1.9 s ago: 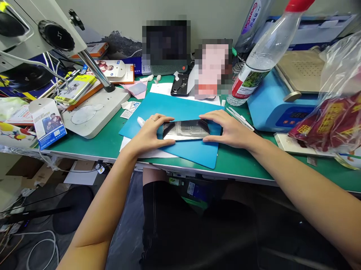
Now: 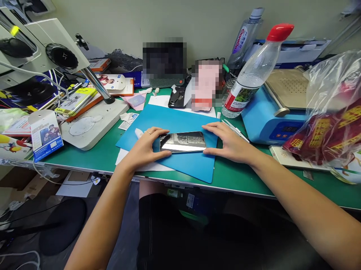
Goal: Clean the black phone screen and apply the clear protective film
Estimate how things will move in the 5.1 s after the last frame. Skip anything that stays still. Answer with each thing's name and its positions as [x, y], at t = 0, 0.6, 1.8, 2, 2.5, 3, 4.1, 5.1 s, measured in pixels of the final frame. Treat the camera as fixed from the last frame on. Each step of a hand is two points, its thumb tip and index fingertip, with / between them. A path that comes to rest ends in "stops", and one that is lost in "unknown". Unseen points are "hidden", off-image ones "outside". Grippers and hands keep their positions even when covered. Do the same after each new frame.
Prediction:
small white cleaning wipe: [139, 133] [139, 133] [165, 139] [173, 138] [203, 138] [177, 141] [168, 134] [171, 135]
left hand: [172, 151]/[171, 132] [172, 152]/[171, 133] [159, 141]/[158, 142] [167, 140]/[168, 141] [194, 135]/[194, 139] [170, 141]/[168, 144] [165, 136]/[164, 139] [168, 136]/[167, 139]
right hand: [200, 153]/[196, 127] [200, 153]/[195, 132] [209, 134]/[194, 129] [213, 133]/[195, 129] [218, 133]/[195, 131] [221, 128]/[199, 127] [201, 153]/[195, 126] [198, 153]/[196, 128]

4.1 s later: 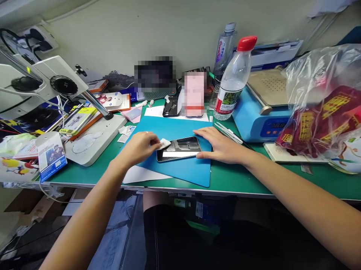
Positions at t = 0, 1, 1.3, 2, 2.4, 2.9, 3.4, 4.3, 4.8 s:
small white cleaning wipe: [164, 143] [167, 144] [195, 138] [195, 150] [160, 153] [190, 151] [186, 151] [186, 137] [196, 139]
left hand: [161, 145]/[160, 148] [164, 146]/[163, 148] [187, 138]/[186, 142] [188, 151]/[188, 154] [157, 155]/[156, 158] [183, 153]/[182, 156] [180, 153]/[179, 155] [179, 138]/[179, 140] [191, 138]/[190, 140]

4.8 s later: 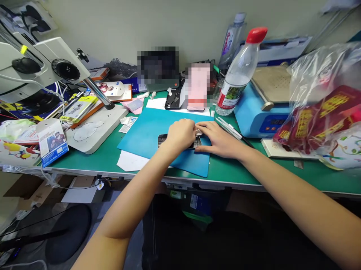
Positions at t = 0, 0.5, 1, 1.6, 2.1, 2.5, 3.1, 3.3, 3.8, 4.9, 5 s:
small white cleaning wipe: [198, 132] [170, 140] [188, 131] [198, 132] [165, 144] [198, 137] [178, 133] [200, 129] [188, 132] [191, 130] [176, 130]
left hand: [193, 131]/[191, 133] [166, 141]/[165, 145] [184, 133]/[182, 136] [191, 134]/[191, 137] [162, 147]/[161, 150] [192, 139]/[192, 141] [177, 134]/[175, 137] [193, 130]/[193, 132] [182, 134]/[181, 137] [184, 132]/[183, 134] [172, 133]/[170, 136]
right hand: [193, 152]/[189, 130] [192, 151]/[192, 131] [192, 151]/[192, 127] [193, 152]/[192, 125] [192, 152]/[192, 123] [193, 151]/[192, 123] [193, 151]/[191, 129] [193, 150]/[192, 127] [193, 150]/[192, 124] stops

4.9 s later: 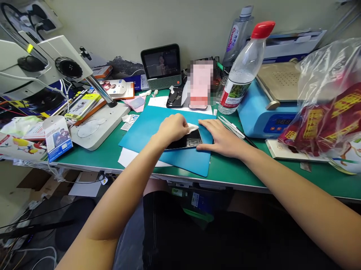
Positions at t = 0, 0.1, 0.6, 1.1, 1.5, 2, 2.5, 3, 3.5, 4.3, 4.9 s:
small white cleaning wipe: [192, 128] [176, 128] [193, 133] [167, 144] [190, 143] [167, 133] [165, 130] [163, 129] [157, 126] [153, 134] [150, 141]
left hand: [185, 130]/[184, 132] [173, 131]/[171, 134] [185, 133]/[185, 135] [165, 148]/[163, 151] [186, 146]/[184, 150] [166, 135]/[164, 139] [163, 133]/[161, 135] [156, 129]/[155, 131] [156, 130]/[154, 132] [154, 134]/[162, 127] [164, 148]/[161, 132]
right hand: [193, 148]/[194, 122] [193, 148]/[194, 121] [194, 152]/[192, 123] [193, 154]/[190, 122] [193, 155]/[190, 124] [194, 153]/[192, 122] [194, 148]/[191, 122] [194, 148]/[192, 122] [193, 150]/[192, 122] [182, 135]/[178, 130] [162, 129]/[160, 134]

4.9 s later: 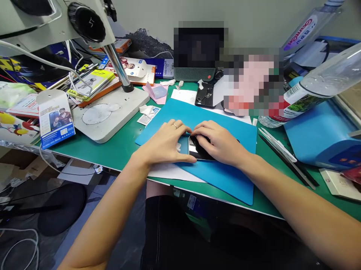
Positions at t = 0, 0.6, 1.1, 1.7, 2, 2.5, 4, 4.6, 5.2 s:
left hand: [196, 160]/[193, 138] [195, 161]/[194, 140] [194, 160]/[198, 128] [193, 159]/[200, 127] [193, 159]/[199, 127] [194, 160]/[200, 127] [195, 159]/[202, 127] stops
right hand: [197, 136]/[189, 139] [199, 137]/[192, 142] [199, 137]/[190, 139] [197, 139]/[195, 142] [208, 142]/[191, 141] [216, 133]/[194, 140] [207, 135]/[190, 141] [210, 134]/[190, 140] [214, 134]/[188, 139]

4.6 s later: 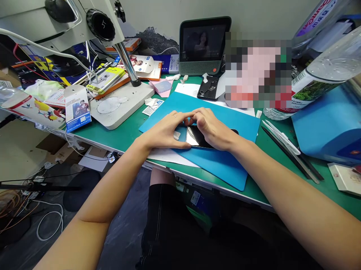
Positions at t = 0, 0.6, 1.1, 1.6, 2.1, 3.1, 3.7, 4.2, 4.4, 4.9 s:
clear protective film: [212, 137] [212, 137] [214, 135] [211, 134] [212, 133] [214, 121] [209, 121] stops
small white cleaning wipe: [177, 135] [177, 135] [177, 135] [177, 135] [177, 135] [177, 135] [173, 137] [187, 114] [191, 118] [193, 123]
left hand: [192, 147]/[200, 115] [193, 146]/[201, 115] [193, 146]/[199, 116] [193, 145]/[198, 120] [192, 144]/[198, 123] [199, 112]/[192, 126] [177, 133]/[175, 131] [189, 112]/[184, 113] [193, 115]/[192, 115] [188, 109]/[187, 113]
right hand: [200, 117]/[188, 128] [204, 116]/[187, 127] [233, 108]/[199, 117] [237, 129]/[224, 121] [251, 119]/[227, 125] [258, 110]/[231, 120] [240, 112]/[231, 109] stops

